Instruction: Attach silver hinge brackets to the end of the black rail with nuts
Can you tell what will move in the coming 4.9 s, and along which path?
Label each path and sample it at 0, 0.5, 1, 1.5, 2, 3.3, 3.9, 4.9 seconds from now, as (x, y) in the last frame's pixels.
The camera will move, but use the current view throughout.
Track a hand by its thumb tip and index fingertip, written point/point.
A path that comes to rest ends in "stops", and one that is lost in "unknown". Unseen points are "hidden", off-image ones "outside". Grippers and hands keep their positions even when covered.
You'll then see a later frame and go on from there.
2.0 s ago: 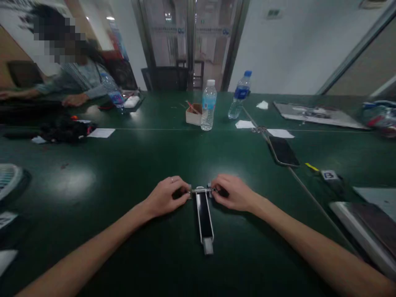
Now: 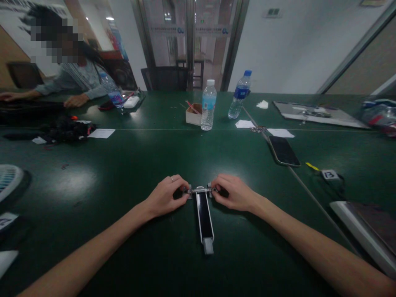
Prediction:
black rail with silver frame: (204, 219) (204, 219) (202, 219) (202, 218) (202, 218) (223, 157) (239, 138) (237, 138)
silver hinge bracket: (189, 191) (189, 191) (189, 192) (189, 192) (189, 192) (219, 149) (233, 132) (233, 134)
left hand: (186, 194)/(188, 191) (186, 194)/(189, 191) (186, 193)/(189, 191) (187, 193)/(190, 189) (187, 192)/(190, 189) (180, 184)/(183, 182) (182, 186)/(185, 185) (183, 187)/(185, 187)
right hand: (214, 193)/(212, 191) (213, 193)/(212, 191) (214, 193)/(212, 191) (214, 193)/(212, 191) (214, 193)/(212, 190) (230, 154)/(224, 150) (239, 136)/(236, 128) (238, 137)/(234, 133)

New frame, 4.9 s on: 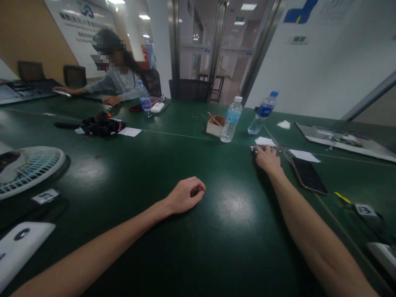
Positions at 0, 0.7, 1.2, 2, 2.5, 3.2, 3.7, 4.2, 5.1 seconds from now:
black rail with silver frame: (257, 153) (257, 154) (258, 154) (262, 157) (264, 158) (264, 159) (262, 158) (260, 158) (260, 153)
silver hinge bracket: (253, 148) (253, 148) (253, 149) (251, 150) (252, 149) (252, 149) (250, 150) (247, 151) (242, 149)
right hand: (259, 152)/(255, 148) (259, 153)/(255, 149) (260, 152)/(257, 145) (256, 154)/(267, 143) (257, 152)/(275, 149) (257, 154)/(275, 151) (258, 156)/(264, 158) (255, 156)/(260, 158) (257, 156)/(264, 152)

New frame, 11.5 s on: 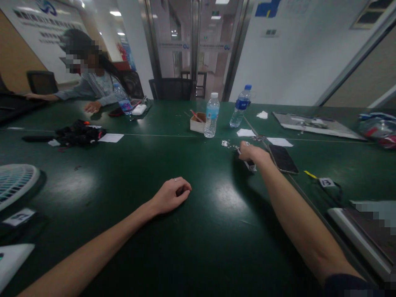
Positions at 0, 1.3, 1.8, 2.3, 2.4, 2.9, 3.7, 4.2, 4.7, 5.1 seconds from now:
black rail with silver frame: (249, 163) (214, 211) (217, 211) (211, 216) (212, 217) (210, 229) (208, 227) (209, 228) (209, 228) (208, 222)
silver hinge bracket: (225, 144) hidden (214, 176) (213, 180) stops
small silver nuts and washers: (233, 148) (233, 148) (233, 148) (233, 148) (233, 148) (233, 148) (228, 182) hidden hidden hidden
left hand: (188, 193)/(190, 192) (198, 225)/(211, 204) (206, 210)/(215, 191) (206, 221)/(214, 207) (205, 220)/(212, 208) (199, 211)/(210, 203) (200, 203)/(203, 201) (199, 203)/(203, 200) (200, 202)/(203, 200) (198, 198)/(201, 195)
right hand: (237, 159)/(240, 147) (222, 148)/(221, 144) (215, 174)/(211, 167) (230, 157)/(232, 151) (230, 160)/(231, 156) (234, 173)/(225, 168) (233, 184)/(233, 185) (222, 200)/(222, 202) (221, 205)/(219, 201) (216, 201)/(214, 197)

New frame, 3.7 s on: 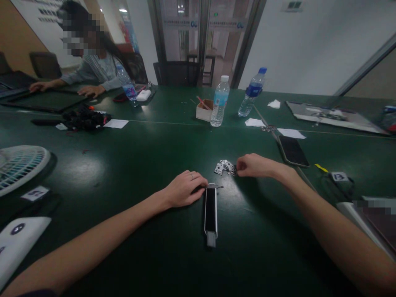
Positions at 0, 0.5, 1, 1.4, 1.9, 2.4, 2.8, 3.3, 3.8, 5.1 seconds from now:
black rail with silver frame: (211, 213) (211, 213) (212, 213) (211, 208) (208, 198) stops
silver hinge bracket: (218, 168) (218, 168) (218, 168) (218, 168) (218, 168) (218, 168) (218, 168) (219, 166) (210, 164) (210, 164)
silver hinge bracket: (226, 165) (226, 165) (226, 165) (226, 165) (226, 165) (226, 165) (226, 165) (225, 163) (225, 162) (234, 161)
left hand: (203, 190)/(207, 188) (203, 190)/(207, 187) (204, 189)/(207, 187) (202, 185)/(205, 183) (199, 176)/(201, 174) stops
right hand: (238, 173)/(238, 174) (226, 188)/(226, 189) (225, 193)/(223, 189) (220, 188)/(218, 185) (214, 179)/(212, 176) (226, 170)/(222, 164) (234, 173)/(233, 172) (223, 172)/(222, 172) (224, 163)/(217, 160) (239, 157)/(237, 156)

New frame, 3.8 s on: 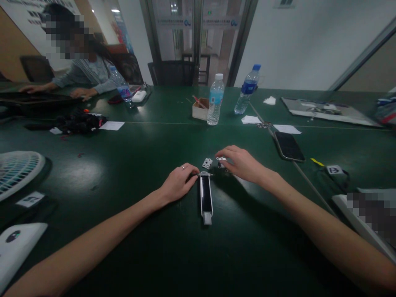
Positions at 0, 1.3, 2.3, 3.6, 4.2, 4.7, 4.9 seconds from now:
silver hinge bracket: (221, 160) (231, 159) stops
right hand: (221, 162)/(214, 158) (236, 155)/(234, 154) (239, 170)/(239, 172) (217, 174)/(214, 174) (221, 181)/(221, 178) (228, 187)/(226, 186) (227, 189)/(226, 189)

